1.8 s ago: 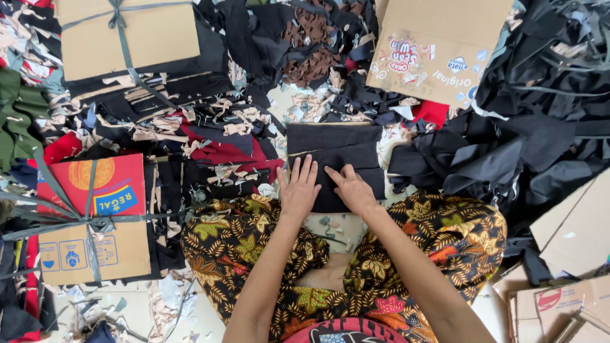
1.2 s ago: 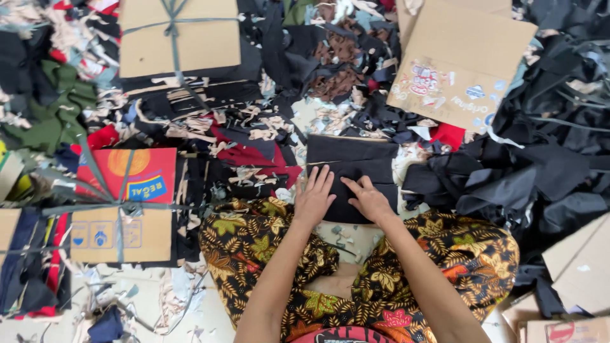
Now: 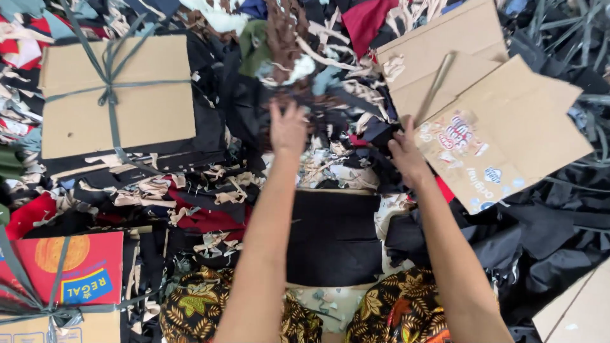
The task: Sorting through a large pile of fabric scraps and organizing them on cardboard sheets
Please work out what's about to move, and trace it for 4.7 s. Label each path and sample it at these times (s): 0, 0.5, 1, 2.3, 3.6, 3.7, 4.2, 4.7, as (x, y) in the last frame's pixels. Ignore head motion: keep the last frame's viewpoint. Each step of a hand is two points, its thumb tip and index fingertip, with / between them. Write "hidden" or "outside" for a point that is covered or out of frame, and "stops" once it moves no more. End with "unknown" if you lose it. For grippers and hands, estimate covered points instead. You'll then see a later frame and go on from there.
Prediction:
clump of brown fabric scraps: (289, 86) (276, 90) (264, 60) (259, 53) (267, 50) (289, 46) (348, 51) (341, 68)
bunch of long beige fabric strips: hidden (322, 47) (322, 47) (365, 32) (333, 87) (349, 76) (374, 35) (371, 36)
olive green fabric scrap: (254, 48) (254, 48) (254, 48) (254, 48) (254, 48) (253, 54) (302, 30) (302, 30)
left hand: (299, 130)/(303, 126) (304, 146)/(306, 143) (295, 99)/(294, 104) (344, 91)/(314, 36) (258, 169)/(247, 156) (250, 168)/(241, 159) (338, 118)/(335, 97) (278, 150)/(276, 148)
right hand: (391, 140)/(413, 118) (369, 121)/(362, 110) (316, 119)/(300, 109) (398, 30)/(394, 33) (283, 121)/(263, 109) (308, 99)/(295, 92) (356, 90)/(352, 49) (316, 133)/(303, 127)

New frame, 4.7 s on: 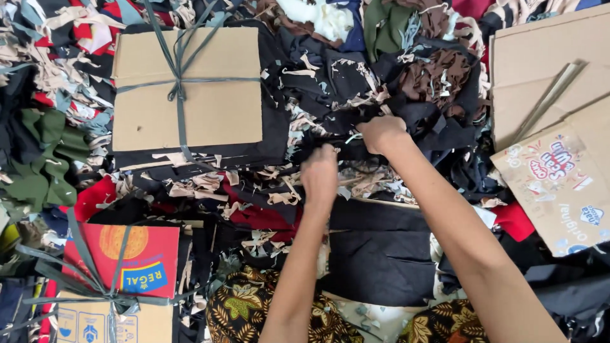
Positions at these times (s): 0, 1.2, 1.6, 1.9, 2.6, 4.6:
tangle of beige and gray-blue strips: (305, 124) (302, 124) (313, 109) (344, 97) (369, 122) (316, 70)
left hand: (334, 157)/(332, 154) (325, 165)/(320, 155) (325, 147)/(321, 138) (315, 146)/(318, 132) (373, 142)/(357, 118) (308, 69)/(307, 80)
right hand: (374, 141)/(359, 132) (300, 128)/(306, 120) (328, 103)/(302, 60) (370, 61)/(363, 47) (426, 109)/(422, 104) (319, 128)/(308, 111)

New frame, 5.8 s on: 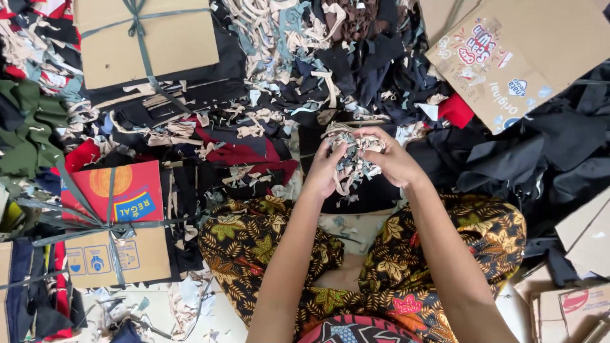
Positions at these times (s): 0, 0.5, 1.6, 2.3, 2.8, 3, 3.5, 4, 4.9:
tied bundle of black fabric with plain cardboard top: (148, 33) (148, 33) (148, 33) (146, 36) (110, 45) (105, 47) (121, 40) stops
tangle of beige and gray-blue strips: (276, 33) (276, 33) (276, 33) (259, 3) (255, 33) (260, 34) (272, 42) (258, 35) (261, 33)
handful of small beige and gray-blue clippings: (354, 155) (344, 163) (342, 154) (338, 153) (338, 153) (338, 153) (338, 153) (338, 153) (352, 154)
left hand: (347, 143)/(342, 137) (325, 143)/(314, 138) (326, 159)/(325, 143) (274, 77)/(267, 71) (216, 90)/(203, 72) (210, 96)/(198, 76) (280, 115)/(279, 98) (282, 109)/(277, 99) (319, 157)/(320, 137)
right hand: (358, 154)/(357, 126) (363, 166)/(361, 139) (353, 140)/(345, 131) (274, 52)/(269, 52) (271, 68)/(269, 69) (263, 85)/(258, 84) (294, 82)/(299, 75) (297, 38)/(283, 37) (354, 188)/(344, 181)

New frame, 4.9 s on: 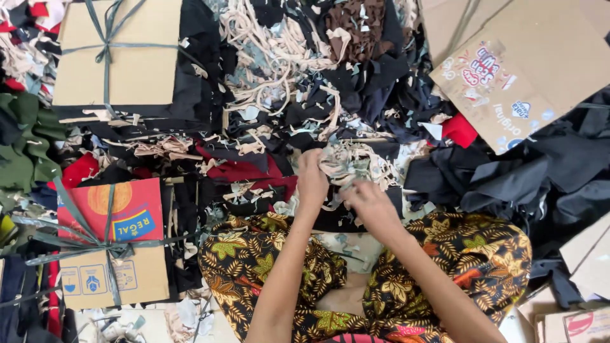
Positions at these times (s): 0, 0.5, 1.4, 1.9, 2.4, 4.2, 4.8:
clump of brown fabric scraps: (356, 29) (356, 29) (316, 10) (307, 4) (307, 4) outside outside
bunch of long beige fabric strips: outside outside outside outside (372, 2) (337, 18) hidden
tangle of beige and gray-blue strips: (270, 59) (270, 59) (270, 59) (270, 59) (270, 59) (259, 50) (258, 58)
left hand: (320, 171)/(322, 152) (348, 195)/(341, 179) (356, 75)/(349, 79) (326, 95)/(323, 78) (338, 96)/(342, 86) (309, 93)/(287, 72) (290, 114)/(290, 100)
right hand: (355, 203)/(344, 196) (354, 191)/(347, 186) (350, 105)/(340, 99) (386, 76)/(382, 72) (385, 53)/(381, 43) outside (397, 71)/(387, 64)

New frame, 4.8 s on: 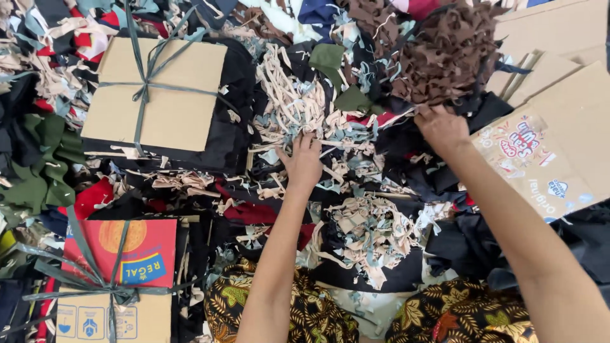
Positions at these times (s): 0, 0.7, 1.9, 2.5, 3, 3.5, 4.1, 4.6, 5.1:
clump of brown fabric scraps: (446, 55) (425, 82) stops
black fabric strip: hidden hidden hidden (339, 224) (345, 227) (231, 236) (219, 243) stops
navy blue fabric piece: hidden hidden hidden (328, 169) (328, 169) (328, 169) (328, 169) (328, 169) (316, 98)
left hand: (316, 161)/(318, 147) (311, 129)/(311, 113) (320, 146)/(318, 141) (379, 279)/(374, 267) (321, 227)/(340, 226) (255, 243)/(263, 267) (364, 257)/(364, 242) (380, 242)/(371, 227) (311, 123)/(314, 119)
right hand: (427, 128)/(417, 119) (328, 191)/(345, 166) (376, 237)/(374, 226) (390, 265)/(386, 245) (398, 287)/(382, 274) (375, 269)/(366, 262) (361, 268)/(360, 264) (438, 208)/(431, 200) (368, 141)/(365, 118)

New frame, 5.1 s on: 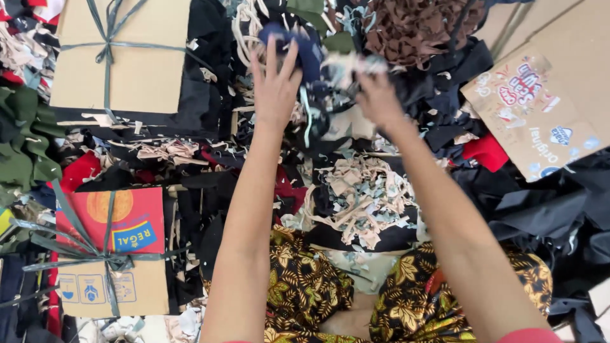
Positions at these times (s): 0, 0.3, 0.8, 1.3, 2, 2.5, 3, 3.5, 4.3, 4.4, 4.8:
navy blue fabric piece: (295, 50) (321, 27) (328, 61) stops
left hand: (294, 80)/(297, 75) (324, 62)/(339, 45) (276, 172)/(270, 167) (268, 125)/(266, 124) (299, 107)/(306, 105) (347, 106)/(333, 66) (297, 198)/(272, 186) (297, 173)/(281, 158) (374, 249)/(373, 203) (372, 245)/(372, 202) (370, 243)/(373, 199)
right hand: (358, 98)/(355, 72) (320, 120)/(309, 123) (348, 85)/(341, 81) (270, 94)/(263, 99) (335, 95)/(326, 71) (398, 156)/(405, 146) (372, 203)/(363, 187) (369, 200)/(361, 195) (412, 177)/(408, 173) (433, 177)/(433, 171) (500, 208)/(491, 181)

